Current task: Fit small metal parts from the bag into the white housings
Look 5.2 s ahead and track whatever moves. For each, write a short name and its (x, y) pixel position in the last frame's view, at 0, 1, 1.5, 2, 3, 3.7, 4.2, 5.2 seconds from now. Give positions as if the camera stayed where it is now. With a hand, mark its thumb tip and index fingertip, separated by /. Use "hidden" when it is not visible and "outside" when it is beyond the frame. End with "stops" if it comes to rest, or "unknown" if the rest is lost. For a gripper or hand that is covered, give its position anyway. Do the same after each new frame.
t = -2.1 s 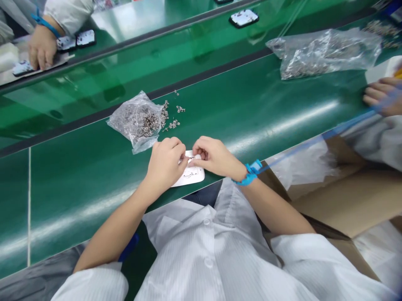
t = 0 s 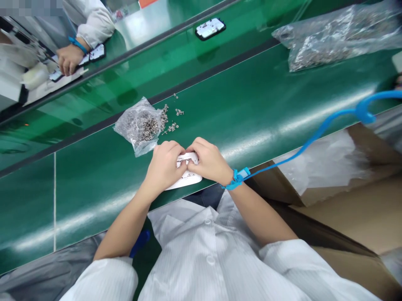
white plastic housing: (183, 171) (181, 170) (173, 172) (83, 190) (66, 193) stops
white plastic housing: hidden (241, 111) (241, 111) (223, 122) (172, 166) stops
small metal part: hidden hidden hidden hidden (180, 108) (186, 112) (177, 156) (177, 158)
left hand: (183, 160)/(184, 157) (183, 160)/(184, 156) (171, 164)/(175, 158) (86, 176)/(88, 172) (177, 111)/(179, 111) (163, 113)/(165, 114) (166, 150)/(169, 151) (171, 156)/(169, 155)
right hand: (190, 161)/(187, 156) (190, 160)/(187, 156) (203, 153)/(196, 144) (219, 149)/(225, 138) (182, 110)/(181, 112) (182, 109)/(184, 110) (180, 156)/(180, 159) (182, 161)/(176, 164)

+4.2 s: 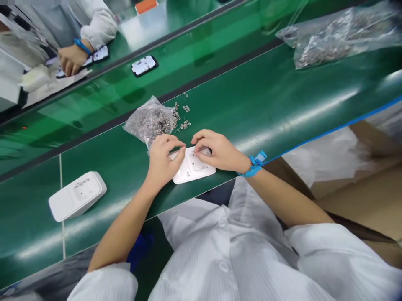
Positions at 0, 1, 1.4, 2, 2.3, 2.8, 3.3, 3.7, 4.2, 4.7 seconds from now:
small metal part: hidden hidden hidden hidden hidden (200, 103) (201, 148) (197, 149) (195, 154) (196, 155)
left hand: (183, 147)/(185, 148) (187, 154)/(185, 152) (187, 155)/(184, 153) (187, 156)/(184, 157) (186, 157)/(184, 157) (192, 155)/(190, 154) (204, 153)/(197, 154) (197, 152)/(196, 156) (189, 149)/(193, 150) (194, 152)/(193, 155)
right hand: (198, 153)/(197, 155) (200, 157)/(194, 160) (200, 158)/(194, 161) (189, 106)/(187, 106) (182, 96)/(181, 95) (200, 103)/(199, 108) (201, 145)/(201, 149) (201, 151)/(197, 150) (201, 154)/(201, 158) (198, 157)/(204, 154)

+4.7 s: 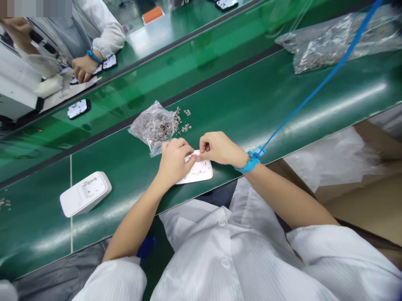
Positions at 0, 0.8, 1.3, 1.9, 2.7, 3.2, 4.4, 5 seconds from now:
right hand: (198, 158)/(203, 155) (205, 161)/(199, 166) (202, 156)/(200, 155) (210, 155)/(202, 147) (199, 151)/(199, 146) (203, 124)/(202, 124) (198, 106)/(208, 84) (199, 105)/(208, 90)

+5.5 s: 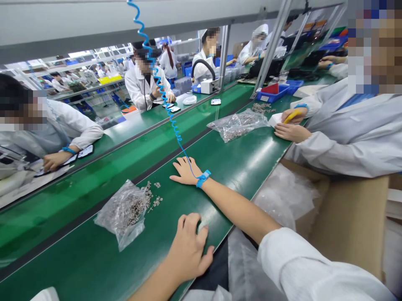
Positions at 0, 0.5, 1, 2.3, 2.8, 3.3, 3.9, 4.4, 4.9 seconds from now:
white plastic housing: hidden hidden hidden hidden hidden (224, 176) (179, 230) (176, 239) (174, 239)
small metal part: hidden hidden hidden hidden hidden hidden hidden (160, 191) (173, 228)
left hand: (209, 245)/(209, 229) (219, 257)/(210, 240) (219, 252)/(208, 233) unknown

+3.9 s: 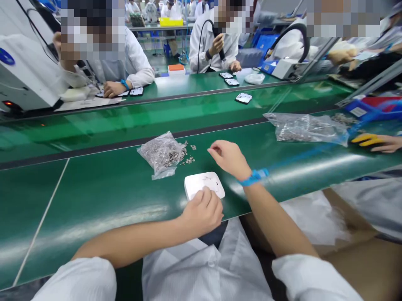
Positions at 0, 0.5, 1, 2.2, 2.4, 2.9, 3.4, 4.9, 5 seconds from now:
white plastic housing: (204, 187) (197, 192) (197, 191) (198, 191) (200, 192) (202, 191) (202, 190) (198, 193) (198, 193)
small metal part: hidden (194, 151) (199, 183) (202, 184) (202, 184) (203, 183) (205, 184) hidden hidden
left hand: (221, 212)/(217, 197) (219, 215)/(211, 200) (220, 212)/(212, 201) (220, 214)/(211, 206) (209, 185)/(206, 186) (200, 181)/(198, 179) (200, 181)/(197, 179) (197, 149)/(191, 144) (196, 142)/(190, 138)
right hand: (207, 152)/(208, 153) (197, 149)/(197, 152) (204, 182)/(202, 186) (202, 185)/(207, 181) (205, 183)/(208, 180) (209, 191)/(201, 186) (207, 191)/(201, 189) (195, 139)/(195, 140) (194, 140)/(195, 141)

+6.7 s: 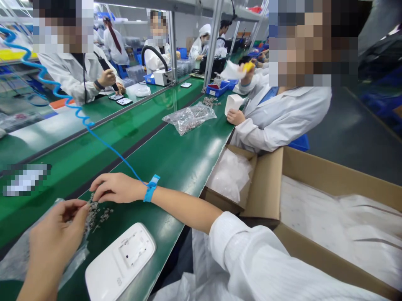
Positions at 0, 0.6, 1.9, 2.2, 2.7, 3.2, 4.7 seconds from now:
small metal part: (92, 203) (98, 208) (86, 203) (85, 203) (90, 204) (97, 200) (111, 191)
left hand: (88, 206)/(84, 207) (92, 209)/(94, 208) (91, 204)/(83, 201) (88, 205)/(72, 210) (94, 207)/(74, 218) (95, 207)/(77, 221) (107, 214)/(111, 213)
right hand: (97, 201)/(98, 205) (102, 208)/(98, 206) (81, 206)/(93, 196) (88, 203)/(90, 200) (92, 203)/(91, 203) (96, 197)/(96, 196) (109, 187)/(108, 189)

